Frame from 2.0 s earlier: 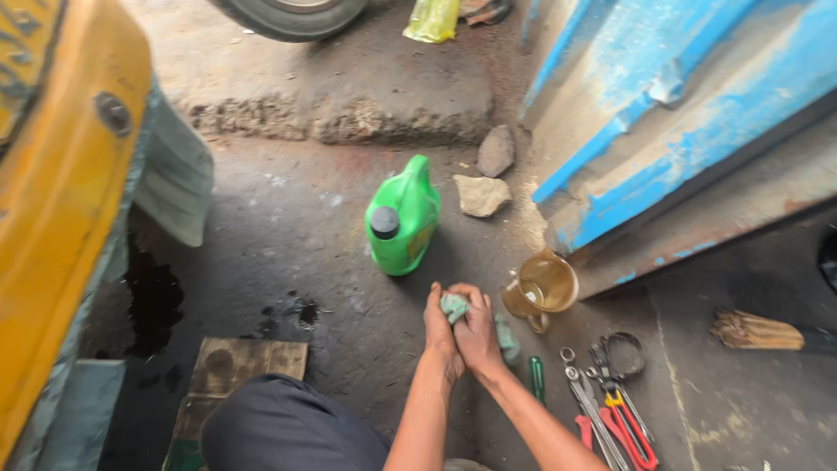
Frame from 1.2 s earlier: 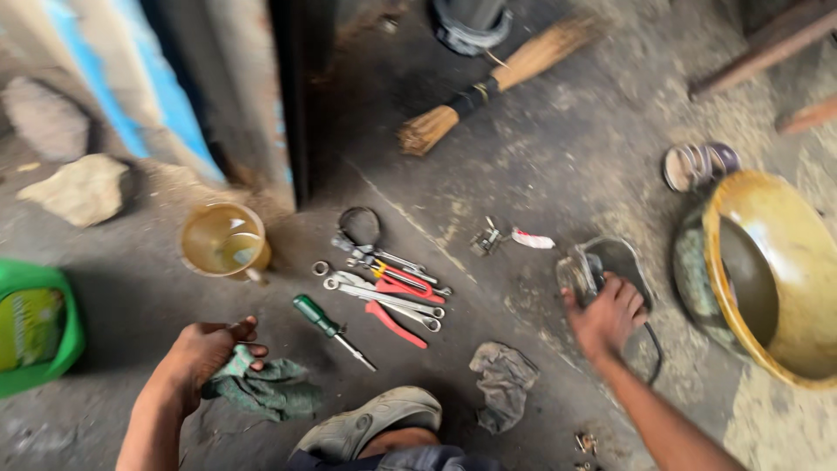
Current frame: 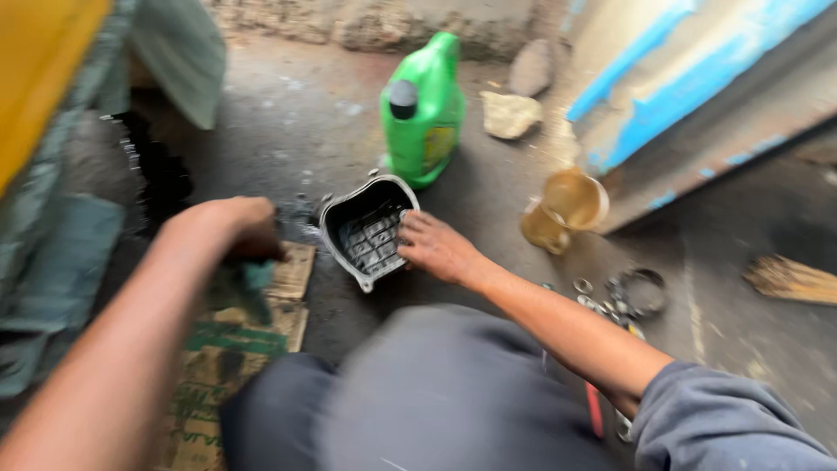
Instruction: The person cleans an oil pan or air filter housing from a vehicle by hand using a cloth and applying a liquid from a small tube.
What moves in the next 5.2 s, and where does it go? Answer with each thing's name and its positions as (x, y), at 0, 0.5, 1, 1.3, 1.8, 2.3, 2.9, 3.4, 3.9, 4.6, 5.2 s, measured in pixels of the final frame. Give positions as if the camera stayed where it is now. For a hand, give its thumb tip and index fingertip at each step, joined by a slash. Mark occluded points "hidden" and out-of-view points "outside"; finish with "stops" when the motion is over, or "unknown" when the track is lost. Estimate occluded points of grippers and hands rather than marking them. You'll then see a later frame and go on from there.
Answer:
green cloth rag: (246, 285) (334, 305) outside outside (154, 450) (306, 343) (324, 367) (288, 303) (467, 248) (395, 253) (338, 318)
metal oil pan with black interior: (370, 230) (348, 240) (72, 391) (79, 379) (89, 360) (281, 271) (340, 274) (340, 274) (348, 247) (318, 256) (299, 254)
black rubber gasket ring: hidden hidden hidden hidden (621, 337) (363, 264) (220, 341) (164, 375) stops
left hand: (300, 243)/(276, 240) (325, 255)/(308, 266) (206, 310)/(198, 327) (202, 315)/(194, 330) (218, 316)/(207, 327) (282, 290)/(279, 291) (288, 377)/(294, 351) (243, 284)/(253, 271) (327, 275)/(309, 284) (318, 241)/(301, 196) (290, 218)/(269, 195)
right hand: (407, 268)/(403, 252) (410, 318)/(391, 273) (547, 389)/(555, 373) (609, 384)/(619, 380) (643, 360)/(637, 360) (296, 214)/(305, 203) (281, 258)/(272, 277) (278, 337)/(287, 286) (447, 222)/(463, 208) (367, 243)/(381, 228) (334, 345)/(321, 340)

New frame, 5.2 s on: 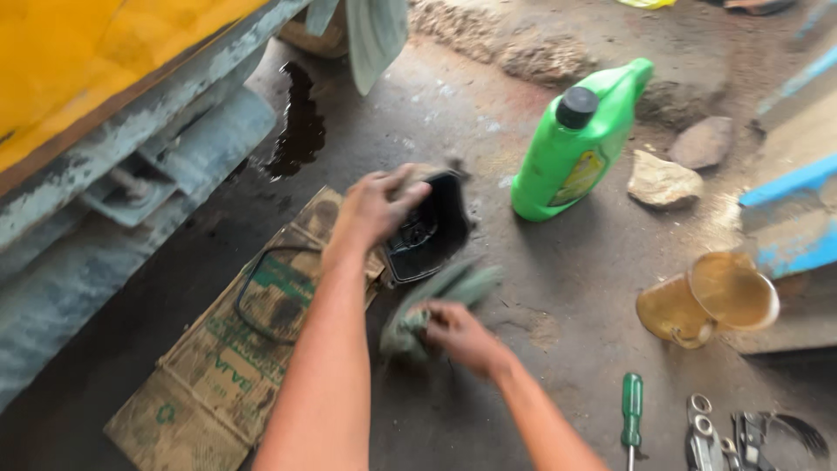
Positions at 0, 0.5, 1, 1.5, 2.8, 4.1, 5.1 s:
green cloth rag: (432, 304) (485, 250) (459, 275) (444, 347) (374, 284) (379, 275) (409, 265)
metal oil pan with black interior: (424, 225) (415, 225) (441, 215) (415, 231) (347, 237) (389, 235) (374, 250)
left hand: (424, 189)/(405, 165) (401, 188)/(384, 169) (445, 176)/(429, 158) (416, 193)/(396, 168) (345, 220)/(317, 195) (361, 190)/(355, 173) (368, 197)/(350, 179)
right hand: (422, 329)/(409, 320) (434, 280)/(427, 237) (477, 279)/(482, 268) (469, 274)/(466, 290) (429, 271)/(408, 244) (346, 315)/(348, 273) (413, 283)/(409, 249)

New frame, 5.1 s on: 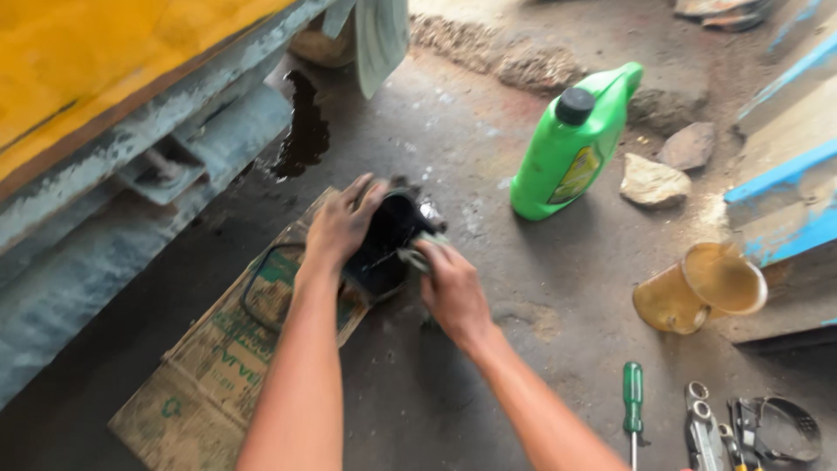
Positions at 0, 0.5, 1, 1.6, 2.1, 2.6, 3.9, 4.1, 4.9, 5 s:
green cloth rag: (421, 259) (422, 301) (439, 305) (453, 285) (438, 276) (355, 286) (386, 296) (423, 303) (434, 308) (430, 301)
metal oil pan with black interior: (388, 243) (441, 233) (427, 225) (415, 235) (408, 230) (387, 240) (399, 224) (381, 216) (392, 255) (376, 253)
left hand: (383, 192)/(365, 176) (480, 203)/(445, 173) (451, 202)/(423, 174) (432, 209)/(408, 180) (409, 201)/(388, 173) (381, 206)/(365, 184) (390, 184)/(374, 168) (378, 153)/(355, 159) (404, 206)/(367, 201) (389, 205)/(366, 192)
right hand: (425, 277)/(421, 243) (430, 298)/(413, 285) (383, 292)/(376, 259) (404, 304)/(390, 266) (393, 295)/(379, 257) (352, 304)/(349, 258) (384, 283)/(382, 271) (431, 255)/(422, 257) (381, 313)/(375, 291) (385, 308)/(372, 291)

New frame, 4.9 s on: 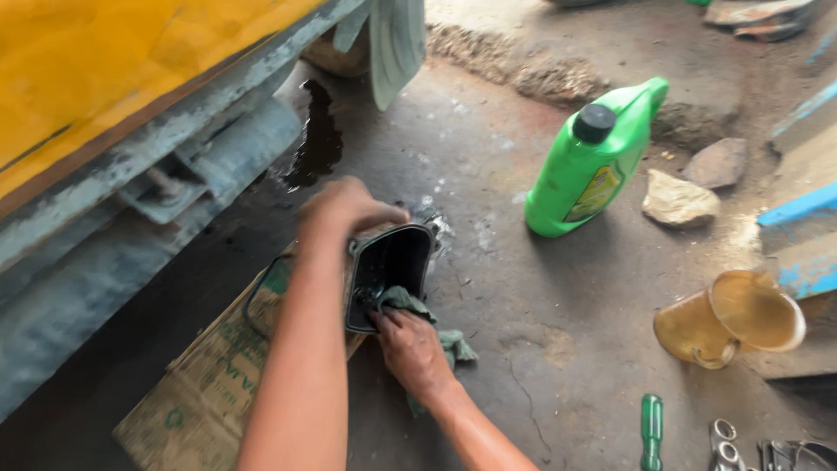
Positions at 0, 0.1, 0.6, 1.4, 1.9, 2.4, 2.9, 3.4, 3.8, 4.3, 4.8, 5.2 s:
green cloth rag: (429, 327) (426, 320) (407, 315) (422, 307) (427, 285) (407, 325) (426, 301) (407, 365) (434, 327) (426, 349) (425, 343) (426, 364)
metal oil pan with black interior: (387, 272) (370, 271) (383, 252) (387, 239) (389, 243) (387, 247) stops
left hand: (399, 223)/(363, 216) (384, 223)/(361, 208) (388, 219)/(375, 190) (396, 210)/(393, 182) (402, 213)/(403, 186) stops
right hand: (375, 331)/(370, 309) (380, 326)/(367, 308) (361, 316)/(374, 271) (370, 289)/(374, 286) (384, 294)/(398, 249) (391, 282)/(383, 252) (433, 273)/(425, 251) (411, 333)/(394, 334) (364, 311)/(368, 292) (380, 312)/(384, 286) (365, 303)/(368, 295) (357, 356)/(350, 347)

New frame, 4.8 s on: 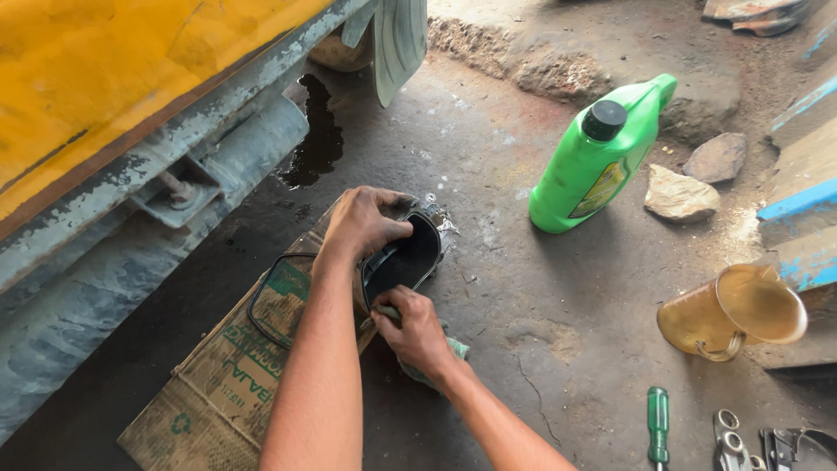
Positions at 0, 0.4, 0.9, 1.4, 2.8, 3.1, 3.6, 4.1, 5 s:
green cloth rag: (438, 353) (439, 375) (392, 343) (378, 343) (387, 319) (374, 285) (481, 324) (470, 316) (404, 254)
metal oil pan with black interior: (400, 258) (399, 262) (399, 259) (393, 259) (396, 256) (399, 247) (413, 250) (383, 267) (360, 261)
left hand: (407, 230)/(407, 199) (405, 228)/(406, 196) (406, 227)/(406, 196) (402, 223)/(400, 193) (420, 199)/(404, 197) (422, 188)/(408, 187) (426, 202)/(367, 176) (343, 261)/(343, 229) (389, 217)/(362, 203)
right hand: (375, 313)/(378, 304) (370, 368)/(362, 358) (389, 288)/(390, 282) (375, 330)/(380, 320) (413, 284)/(411, 268) (352, 314)/(367, 266) (525, 271)/(490, 270) (546, 304)/(495, 293) (383, 311)/(379, 272)

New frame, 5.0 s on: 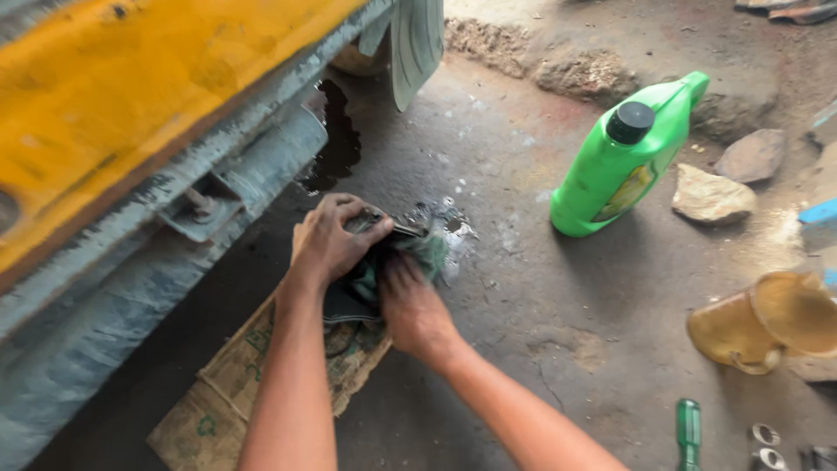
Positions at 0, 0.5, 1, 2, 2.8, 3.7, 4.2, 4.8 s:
green cloth rag: (408, 262) (367, 372) (356, 353) (401, 392) (417, 444) (467, 307) (403, 259) (371, 292)
left hand: (392, 225)/(366, 212) (399, 226)/(377, 216) (382, 226)/(358, 212) (360, 224)/(337, 217) (394, 221)/(369, 209) (401, 220)/(381, 202) (369, 212)/(357, 203) (375, 215)/(363, 208)
right hand: (387, 318)/(384, 279) (363, 411)/(367, 411) (332, 342)/(334, 311) (373, 359)/(378, 348) (416, 384)/(420, 382) (448, 293)/(442, 277) (335, 281)/(363, 268) (352, 275)/(348, 281)

